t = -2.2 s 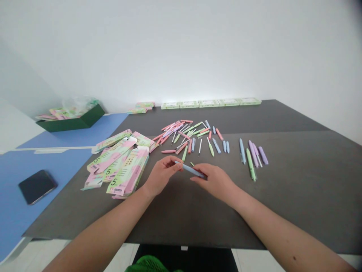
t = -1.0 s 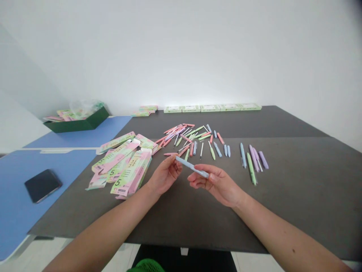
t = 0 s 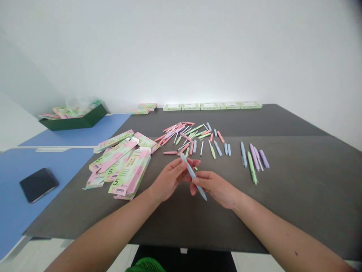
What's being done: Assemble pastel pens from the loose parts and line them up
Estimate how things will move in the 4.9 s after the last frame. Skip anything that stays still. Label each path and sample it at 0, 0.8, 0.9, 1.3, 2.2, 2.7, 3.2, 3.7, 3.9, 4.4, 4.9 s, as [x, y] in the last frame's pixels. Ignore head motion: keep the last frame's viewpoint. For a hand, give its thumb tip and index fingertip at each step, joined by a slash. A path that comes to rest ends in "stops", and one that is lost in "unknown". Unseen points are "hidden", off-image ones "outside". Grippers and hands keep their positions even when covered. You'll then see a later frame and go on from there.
light blue pen: [193, 177] [187, 179] [187, 180] [189, 174] [185, 168] [190, 176] [213, 165] [195, 173] [190, 168] stops
left hand: [188, 164]/[194, 165] [175, 155]/[175, 173] [176, 155]/[176, 173] [183, 160]/[188, 160] [181, 158]/[185, 158] [192, 165]/[192, 167] [189, 167]/[190, 163] [181, 161]/[185, 162] [184, 161]/[189, 162] [185, 162]/[185, 165] [184, 161]/[185, 162]
right hand: [192, 178]/[189, 186] [185, 184]/[194, 196] [185, 184]/[194, 197] [188, 181]/[195, 192] [194, 173]/[183, 181] [189, 181]/[188, 184] [200, 170]/[198, 164] [198, 172]/[190, 179] [196, 172]/[189, 175] [196, 174]/[190, 171] [197, 172]/[192, 169]

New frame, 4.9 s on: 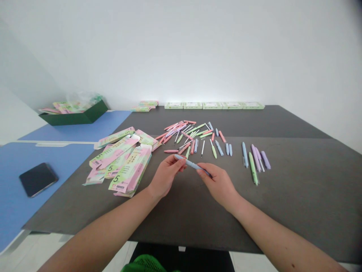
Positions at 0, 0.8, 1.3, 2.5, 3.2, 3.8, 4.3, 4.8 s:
light blue pen: [193, 165] [193, 165] [190, 163] [171, 153] [177, 158] [172, 153] [168, 150] [176, 160]
light blue pen barrel: hidden hidden hidden [223, 177] [206, 168] [208, 172] [212, 169] [214, 165]
white ink refill: hidden hidden hidden [186, 162] [193, 170] [192, 166] [196, 162] [198, 158]
left hand: [186, 160]/[186, 161] [185, 159]/[186, 160] [180, 155]/[182, 159] [170, 149]/[175, 152] [178, 154]/[180, 156] [171, 150]/[178, 151] [165, 148]/[170, 151] [178, 156]/[179, 160]
right hand: [198, 171]/[193, 168] [199, 171]/[194, 168] [199, 171]/[194, 168] [216, 180]/[214, 175] [199, 169]/[196, 168] [201, 172]/[204, 180] [203, 168]/[205, 177] [205, 165]/[205, 173]

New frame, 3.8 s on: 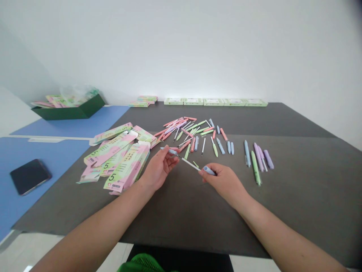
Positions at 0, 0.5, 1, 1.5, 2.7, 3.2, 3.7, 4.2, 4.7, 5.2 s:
light blue pen: [171, 151] [167, 148] [176, 158] [177, 160] hidden [163, 153] [162, 152] [167, 157] [164, 152] [166, 152]
light blue pen barrel: [209, 171] [214, 168] [215, 164] [212, 165] [217, 161] [214, 167] [213, 167] [210, 168] [209, 167] [206, 169]
white ink refill: [192, 165] [196, 161] [199, 156] [196, 157] [203, 154] [196, 160] [196, 160] [191, 163] [191, 162] [187, 164]
left hand: [170, 147]/[177, 149] [163, 146]/[169, 148] [178, 154]/[179, 158] [180, 159]/[176, 164] [189, 171]/[188, 172] [176, 153]/[176, 152] [174, 151]/[175, 152] [179, 158]/[179, 161] [160, 144]/[163, 140] [161, 145]/[164, 142]
right hand: [201, 171]/[204, 180] [204, 168]/[206, 176] [206, 164]/[205, 172] [204, 164]/[204, 173] [208, 161]/[207, 167] [205, 165]/[204, 169] [205, 166]/[204, 170] [203, 168]/[202, 172] [199, 169]/[200, 176] [198, 171]/[199, 179]

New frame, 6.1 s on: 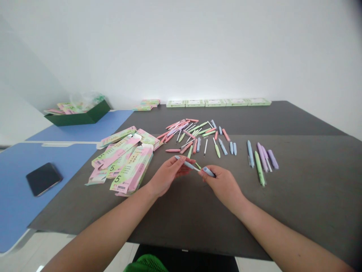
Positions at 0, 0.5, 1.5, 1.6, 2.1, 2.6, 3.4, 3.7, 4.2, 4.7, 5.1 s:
light blue pen: [186, 162] [173, 153] [193, 176] [193, 176] [193, 171] [194, 169] [194, 173] [195, 171] [198, 178] [197, 179] [194, 171]
white ink refill: [196, 168] [191, 159] hidden hidden hidden hidden hidden hidden hidden hidden hidden
left hand: [186, 158]/[190, 162] [176, 151]/[181, 152] [192, 166]/[199, 171] [193, 166]/[199, 172] [191, 163]/[198, 166] [190, 162]/[197, 164] [193, 166]/[201, 168] [193, 166]/[200, 168] [193, 167]/[202, 171] [193, 168]/[199, 174] [180, 155]/[188, 160]
right hand: [201, 172]/[202, 179] [203, 171]/[199, 170] [195, 178]/[189, 186] [194, 180]/[190, 181] [198, 177]/[196, 174] [199, 176]/[199, 173] [199, 174]/[197, 183] [197, 178]/[199, 183] [199, 175]/[199, 188] [199, 176]/[199, 190] [210, 180]/[194, 168]

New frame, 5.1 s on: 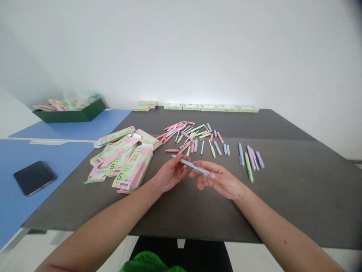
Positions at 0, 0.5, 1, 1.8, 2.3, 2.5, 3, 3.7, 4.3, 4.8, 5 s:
light blue pen: [195, 167] [195, 165] [196, 168] [194, 165] [240, 167] stops
small green pen plunger: [196, 164] [196, 164] [196, 164] [196, 164] [196, 164] [196, 164] [196, 164] [198, 162] [201, 157] stops
left hand: [180, 154]/[187, 159] [180, 152]/[185, 156] [181, 153]/[187, 159] [189, 160]/[195, 162] [192, 163]/[199, 166] [188, 160]/[194, 163] [185, 160]/[185, 160] [182, 160]/[183, 160] [178, 157]/[182, 158] [189, 155]/[184, 157] [186, 156]/[183, 162]
right hand: [209, 175]/[194, 165] [217, 175]/[197, 164] [215, 180]/[198, 168] [208, 170]/[202, 166] [241, 175]/[243, 170] [237, 172]/[243, 169] [204, 157]/[205, 160] [201, 166]/[200, 167] [199, 161]/[199, 162] stops

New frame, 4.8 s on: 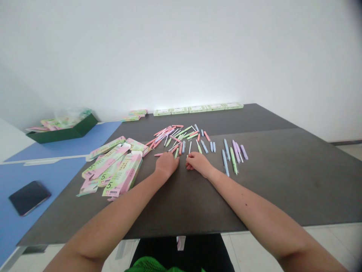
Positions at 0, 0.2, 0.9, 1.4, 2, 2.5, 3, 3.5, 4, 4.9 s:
light green pen barrel: [176, 153] [175, 154] [176, 160] [177, 161] [182, 171] [182, 170] [182, 168] [175, 164] [168, 163] [173, 166]
small green pen plunger: [188, 156] [188, 157] [184, 157] [181, 158] [185, 149] [182, 152] [184, 151] [186, 154] [185, 156] [182, 159]
left hand: [177, 157]/[174, 160] [174, 159]/[173, 164] [173, 153]/[175, 164] [180, 165]/[180, 163] [182, 173]/[184, 169] [183, 173]/[184, 169] [182, 170]/[182, 167] [175, 163]/[171, 168] [172, 165]/[170, 166] [170, 156]/[166, 160]
right hand: [186, 162]/[187, 162] [186, 160]/[187, 161] [181, 158]/[182, 162] [182, 156]/[180, 159] [187, 150]/[186, 152] [186, 152]/[185, 155] [186, 151]/[186, 154] [186, 154]/[187, 155] [186, 155]/[186, 156] [181, 159]/[182, 163]

